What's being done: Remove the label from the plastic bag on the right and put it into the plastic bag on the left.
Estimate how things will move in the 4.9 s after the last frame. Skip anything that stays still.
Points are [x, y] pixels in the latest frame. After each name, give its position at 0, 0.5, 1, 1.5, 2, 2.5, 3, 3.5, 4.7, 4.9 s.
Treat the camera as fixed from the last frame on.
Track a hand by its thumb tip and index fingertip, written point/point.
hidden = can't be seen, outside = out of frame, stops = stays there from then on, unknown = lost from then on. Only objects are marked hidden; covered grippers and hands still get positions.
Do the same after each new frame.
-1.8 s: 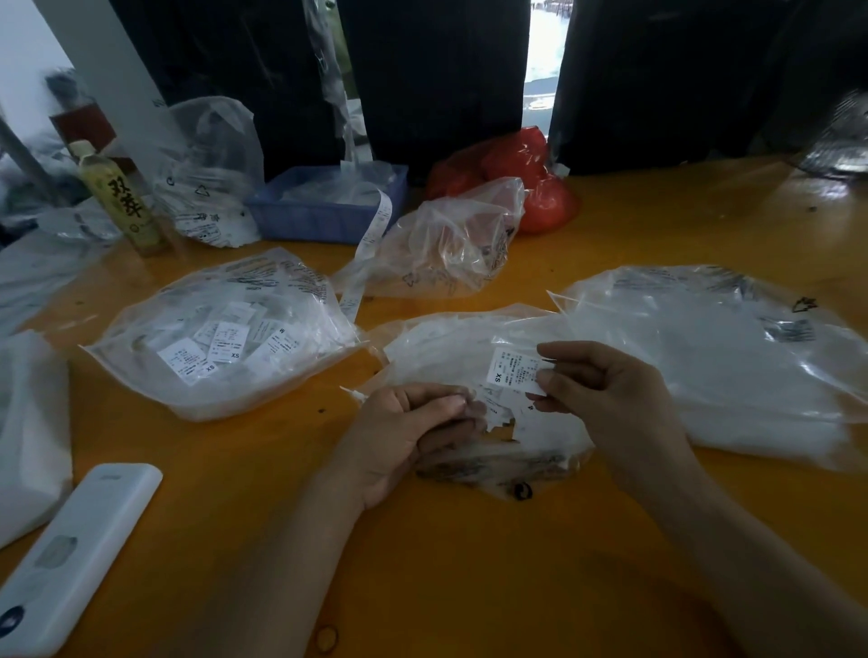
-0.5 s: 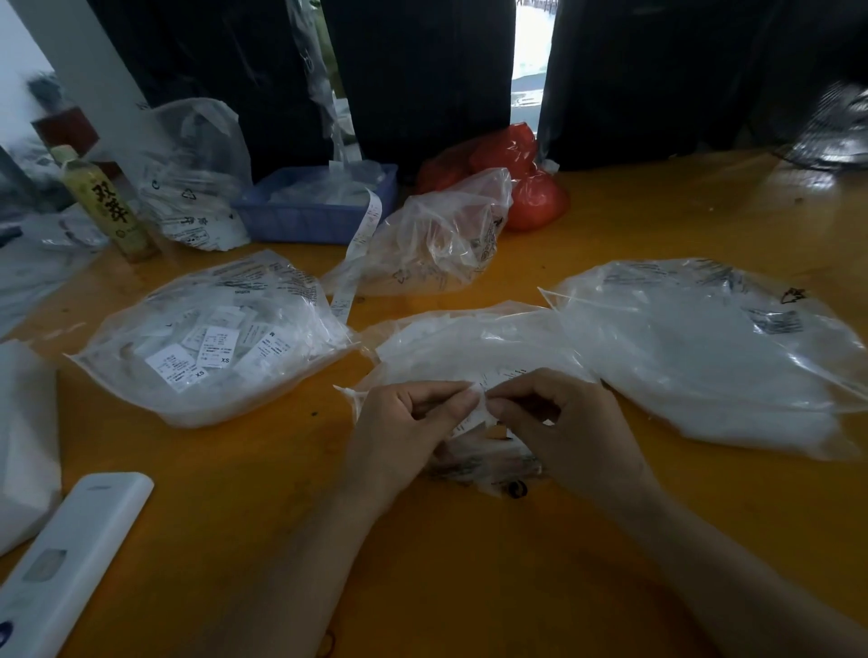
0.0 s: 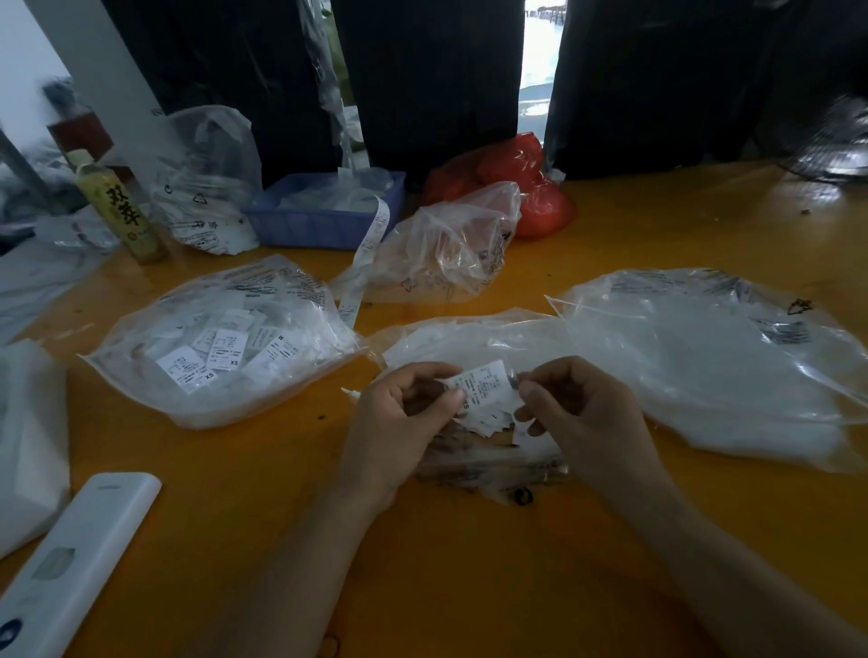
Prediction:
white printed label: [481, 387] [214, 338] [223, 339] [233, 340] stops
small clear plastic pouch: [481, 388] [214, 338] hidden hidden hidden hidden hidden hidden hidden hidden
small clear plastic pouch: hidden hidden hidden hidden hidden hidden hidden hidden [540, 371] [495, 404]
left hand: [458, 390]/[459, 365] [249, 354]/[247, 349] [293, 331]/[292, 340] [467, 382]/[463, 409] [470, 385]/[465, 414] [471, 386]/[466, 412] [474, 385]/[476, 413] [478, 394]/[480, 418] [484, 384]/[490, 379] [488, 387]/[501, 374]
right hand: [525, 388]/[525, 387] [521, 392]/[522, 391] [539, 379]/[534, 376] [682, 357]/[656, 350] [685, 307]/[683, 283] [691, 322]/[670, 298] [644, 323]/[639, 298] [687, 335]/[712, 376] [565, 352]/[555, 365] [502, 403]/[498, 418]

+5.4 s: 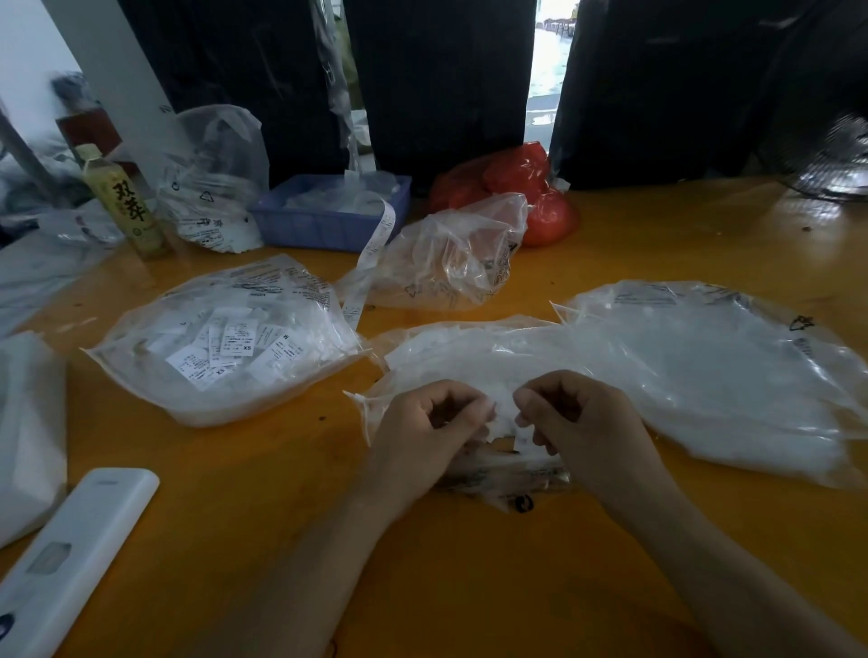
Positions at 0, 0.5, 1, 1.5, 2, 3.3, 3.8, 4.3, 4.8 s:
white printed label: hidden hidden hidden hidden [524, 371] [497, 386] [521, 385] [522, 386] [516, 390]
small clear plastic pouch: [500, 410] [457, 412] [477, 417] [474, 413] [466, 415] [482, 420] [499, 428] stops
left hand: [485, 398]/[491, 406] [461, 382]/[458, 374] [479, 412]/[479, 402] [474, 395]/[477, 390] [469, 388]/[471, 381] [479, 404]/[488, 393] [498, 409]/[504, 397] [489, 402]/[496, 401] [486, 409]/[496, 404]
right hand: [520, 395]/[518, 400] [526, 405]/[512, 382] [515, 402]/[520, 383] [505, 408]/[523, 377] [521, 379]/[518, 367] [521, 396]/[513, 408] [533, 383]/[532, 388] [539, 386]/[532, 375] [533, 391]/[527, 380]

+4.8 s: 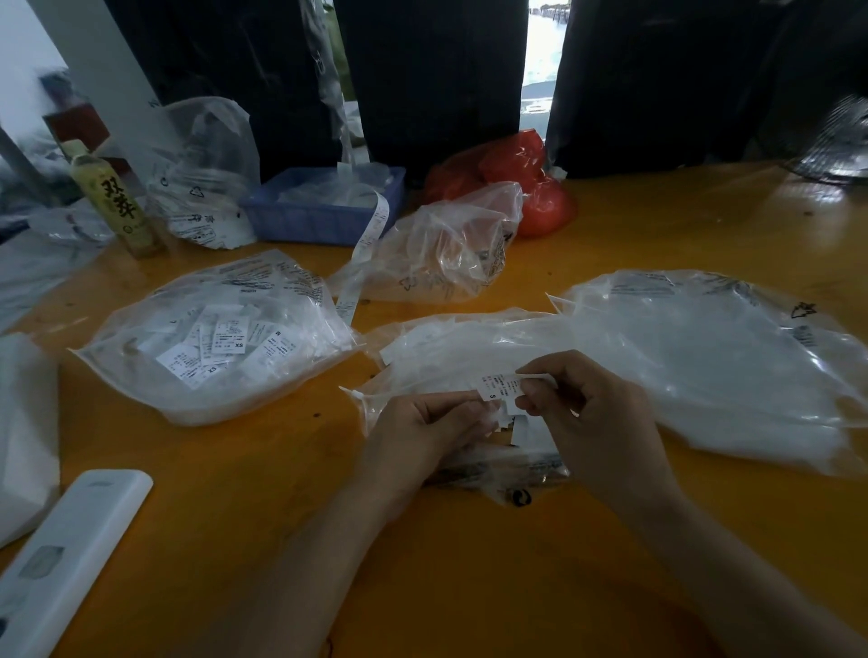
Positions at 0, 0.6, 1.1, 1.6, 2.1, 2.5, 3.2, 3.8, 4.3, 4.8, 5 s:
white printed label: [510, 384] [502, 396] [504, 395] [505, 401] [491, 416] [478, 417] [249, 340] [215, 348] stops
small clear plastic pouch: [488, 419] [488, 414] [491, 411] [494, 408] [491, 416] [478, 417] [249, 340] [215, 348] stops
small clear plastic pouch: hidden hidden hidden hidden hidden hidden hidden hidden hidden [650, 322] [583, 338]
left hand: [482, 404]/[492, 398] [480, 402]/[488, 397] [486, 398]/[492, 384] [483, 399]/[478, 380] [487, 401]/[479, 377] [479, 392]/[471, 376] [229, 346]/[232, 334] [353, 334]/[348, 335] [420, 360]/[429, 374] [425, 360]/[433, 373] [431, 357]/[435, 361]
right hand: [528, 384]/[523, 373] [528, 394]/[522, 382] [533, 390]/[527, 380] [521, 398]/[520, 392] [514, 394]/[512, 386] [488, 418]/[492, 397] [527, 385]/[518, 378] [632, 330]/[631, 345] [693, 362]/[667, 360] [674, 303]/[674, 286] [601, 327]/[605, 308]

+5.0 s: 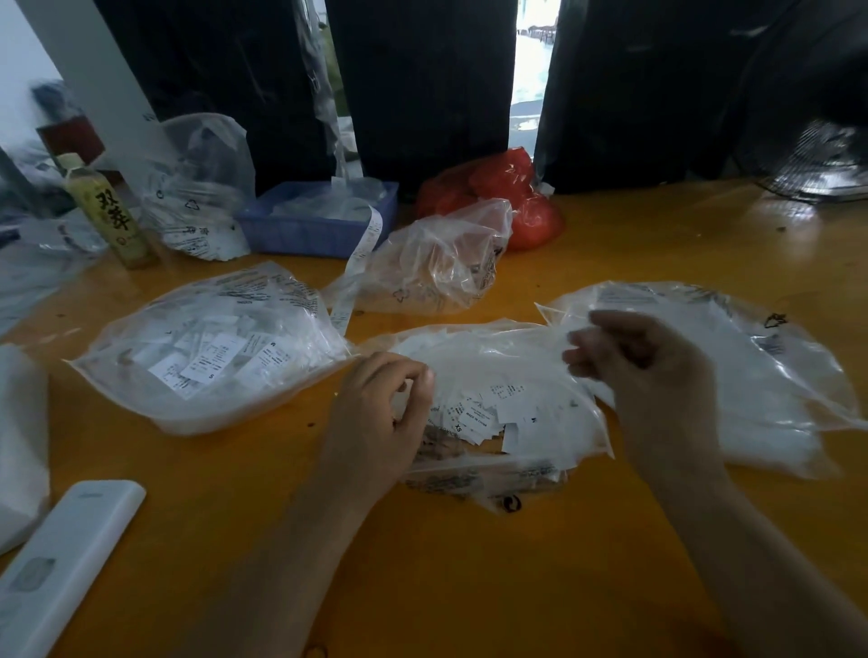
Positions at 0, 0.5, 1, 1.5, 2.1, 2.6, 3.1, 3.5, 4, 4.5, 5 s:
white printed label: hidden hidden hidden hidden hidden [508, 374] [511, 392] [507, 401] [494, 412] [482, 423] [485, 395]
small clear plastic pouch: [570, 347] [479, 404] [484, 416] [459, 413] [468, 429] [469, 429] [488, 435] [492, 431] [489, 428] [482, 428] [485, 396]
left hand: [424, 366]/[428, 369] [461, 390]/[462, 388] [474, 405]/[472, 398] [463, 402]/[463, 398] [482, 408]/[475, 399] [480, 415]/[480, 401] [491, 426]/[489, 412] [491, 428]/[492, 415] [485, 426]/[493, 412] [491, 412]/[489, 398] [457, 395]/[452, 367]
right hand: [586, 336]/[589, 318] [492, 407]/[496, 385] [496, 398]/[495, 405] [488, 417]/[498, 380] [494, 404]/[490, 404] [526, 382]/[535, 355] [534, 380]/[526, 375] [526, 387]/[519, 382] [514, 406]/[495, 393] [498, 405]/[491, 400] [516, 393]/[518, 383]

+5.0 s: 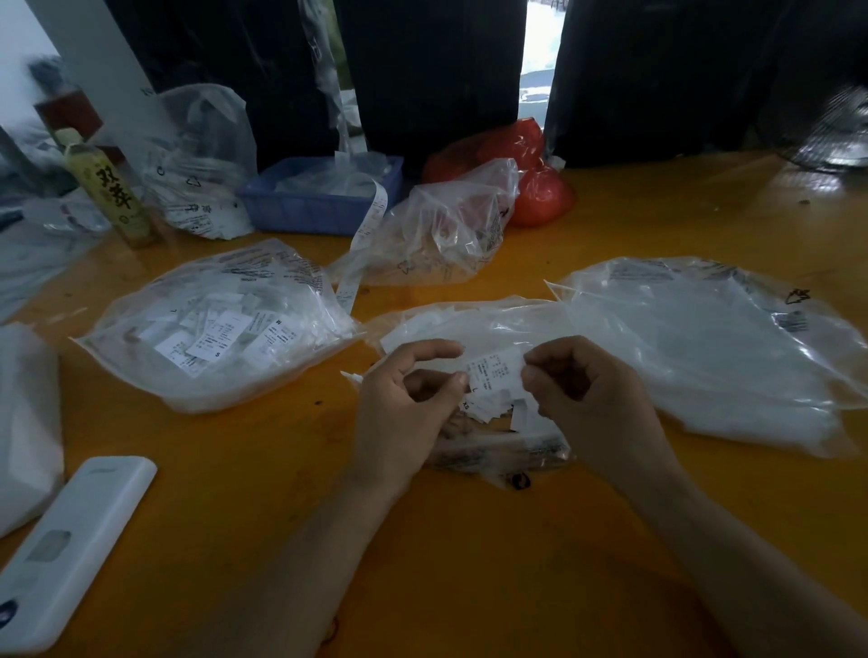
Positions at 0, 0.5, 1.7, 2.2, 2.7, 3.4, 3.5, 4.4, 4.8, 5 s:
white printed label: [495, 372] [309, 307] [218, 335] stops
small clear plastic pouch: [495, 373] [309, 307] [218, 335] stops
small clear plastic pouch: hidden hidden hidden hidden [553, 345] [455, 373] [455, 375] [462, 381] [470, 381] [474, 383]
left hand: [465, 373]/[460, 345] [295, 322]/[297, 304] [473, 374]/[472, 388] [475, 375]/[480, 389] [464, 355]/[485, 357] [444, 358]/[441, 355] [442, 360]/[443, 351] [456, 365]/[460, 354] [463, 367]/[467, 356] [468, 372]/[471, 360]
right hand: [526, 370]/[528, 360] [535, 371]/[524, 343] [668, 352]/[652, 317] [672, 313]/[661, 312] [576, 340]/[571, 324] [529, 371]/[521, 359] [515, 385]/[514, 359] [549, 352]/[554, 345] [545, 359]/[549, 364] [556, 344]/[550, 352]

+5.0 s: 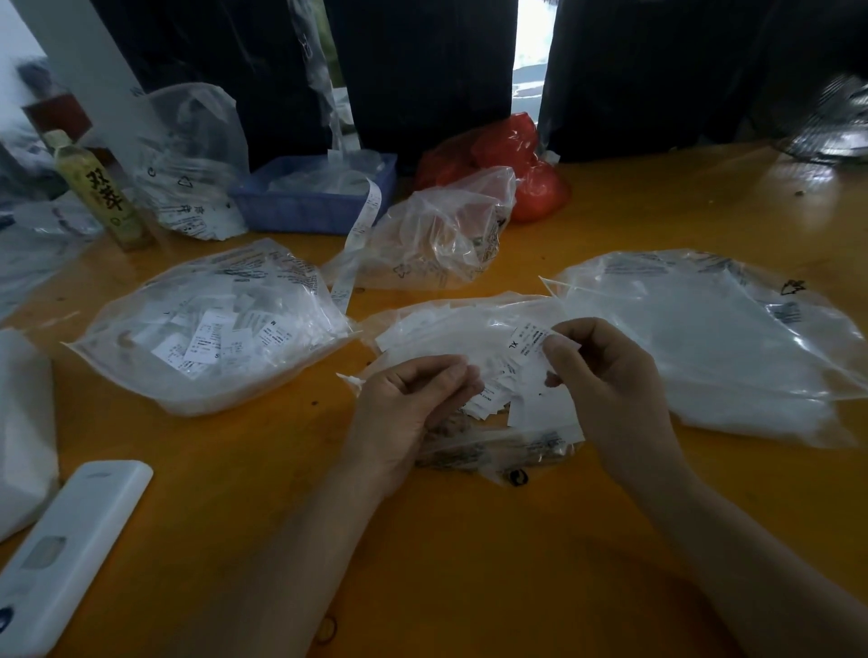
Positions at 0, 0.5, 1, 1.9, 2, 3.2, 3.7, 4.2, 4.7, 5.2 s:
white printed label: [536, 341] [525, 357] [504, 378] [483, 372] [475, 367] hidden [221, 341] stops
small clear plastic pouch: [469, 380] [478, 383] [487, 387] [483, 375] [475, 370] hidden [221, 341] stops
left hand: [464, 370]/[467, 357] [472, 374]/[475, 361] [477, 373]/[479, 366] [471, 376]/[470, 356] [458, 372]/[457, 346] [264, 326]/[264, 337] [409, 344]/[409, 367] [426, 352]/[427, 372] [440, 359]/[441, 378] [442, 361]/[445, 377]
right hand: [551, 340]/[546, 348] [531, 352]/[529, 348] [509, 377]/[503, 369] [513, 367]/[518, 368] [510, 370]/[516, 377] [519, 389]/[519, 362] [503, 384]/[515, 368] [665, 310]/[658, 305] [673, 332]/[662, 293] [677, 285]/[680, 332]

